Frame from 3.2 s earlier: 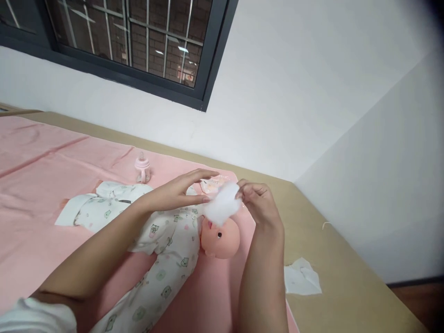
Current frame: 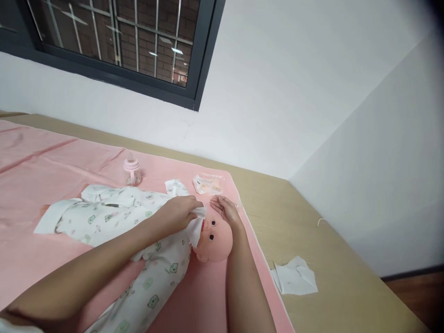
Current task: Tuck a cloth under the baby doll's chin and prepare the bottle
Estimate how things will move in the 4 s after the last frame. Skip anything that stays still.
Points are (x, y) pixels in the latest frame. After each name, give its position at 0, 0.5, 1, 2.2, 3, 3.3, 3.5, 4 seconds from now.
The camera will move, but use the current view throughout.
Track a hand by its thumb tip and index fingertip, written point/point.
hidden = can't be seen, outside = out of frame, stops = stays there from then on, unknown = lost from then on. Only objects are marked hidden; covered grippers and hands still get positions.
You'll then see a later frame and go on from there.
white cloth wipe: (195, 227) (195, 236) (197, 232) (190, 240) (194, 231) (195, 228) (195, 227) (196, 244)
left hand: (191, 212)/(194, 218) (193, 223)/(198, 226) (193, 217)/(195, 222) (190, 224)/(188, 225) (195, 215)/(193, 221) (196, 213)/(193, 218) (196, 212)/(191, 216) (196, 224)/(193, 226)

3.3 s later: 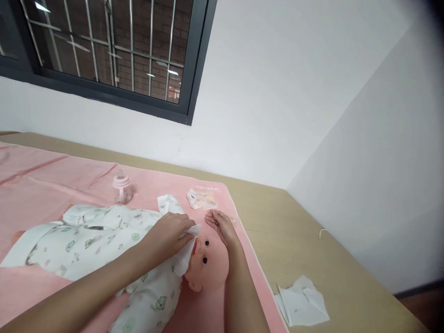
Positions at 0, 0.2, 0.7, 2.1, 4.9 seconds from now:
white cloth wipe: (185, 250) (185, 249) (186, 270) (176, 203) (200, 197)
left hand: (186, 232)/(183, 239) (186, 231)/(181, 236) (186, 245)/(182, 249) (163, 198)/(173, 192) (122, 183)/(122, 168)
right hand: (212, 212)/(211, 212) (212, 212)/(211, 211) (213, 211)/(211, 211) (182, 208)/(183, 209) (235, 212)/(239, 211)

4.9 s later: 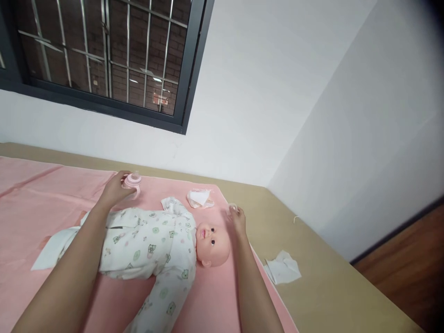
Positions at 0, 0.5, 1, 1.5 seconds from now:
baby bottle with pink handles: (132, 186) (185, 205) (184, 204) (178, 204)
clear bottle cap: (232, 210) (219, 194) (202, 198) (196, 200)
left hand: (134, 188)/(133, 175) (180, 213)/(196, 197) (182, 213)/(195, 186) (175, 214)/(194, 193)
right hand: (231, 206)/(232, 206) (217, 195)/(220, 184) (196, 203)/(200, 188) (189, 204)/(197, 190)

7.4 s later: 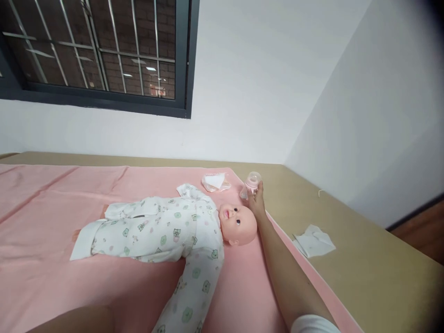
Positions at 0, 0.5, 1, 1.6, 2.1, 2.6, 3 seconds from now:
baby bottle with pink handles: hidden (251, 188) (243, 178) (209, 191) (200, 198) (198, 197) (189, 195)
clear bottle cap: hidden (255, 180) (254, 169) (224, 179) (217, 184) (215, 185) (231, 173)

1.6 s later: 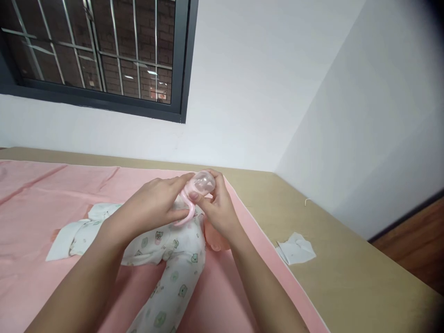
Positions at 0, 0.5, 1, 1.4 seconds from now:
baby bottle with pink handles: (189, 193) (181, 200) (180, 199) (173, 197)
clear bottle cap: (204, 182) (197, 187) (195, 188) (213, 178)
left hand: (183, 206)/(192, 181) (161, 211)/(171, 200) (158, 210)/(170, 201) (162, 205)/(169, 198)
right hand: (191, 192)/(200, 174) (187, 194)/(193, 179) (188, 189)/(191, 181) (210, 176)/(214, 169)

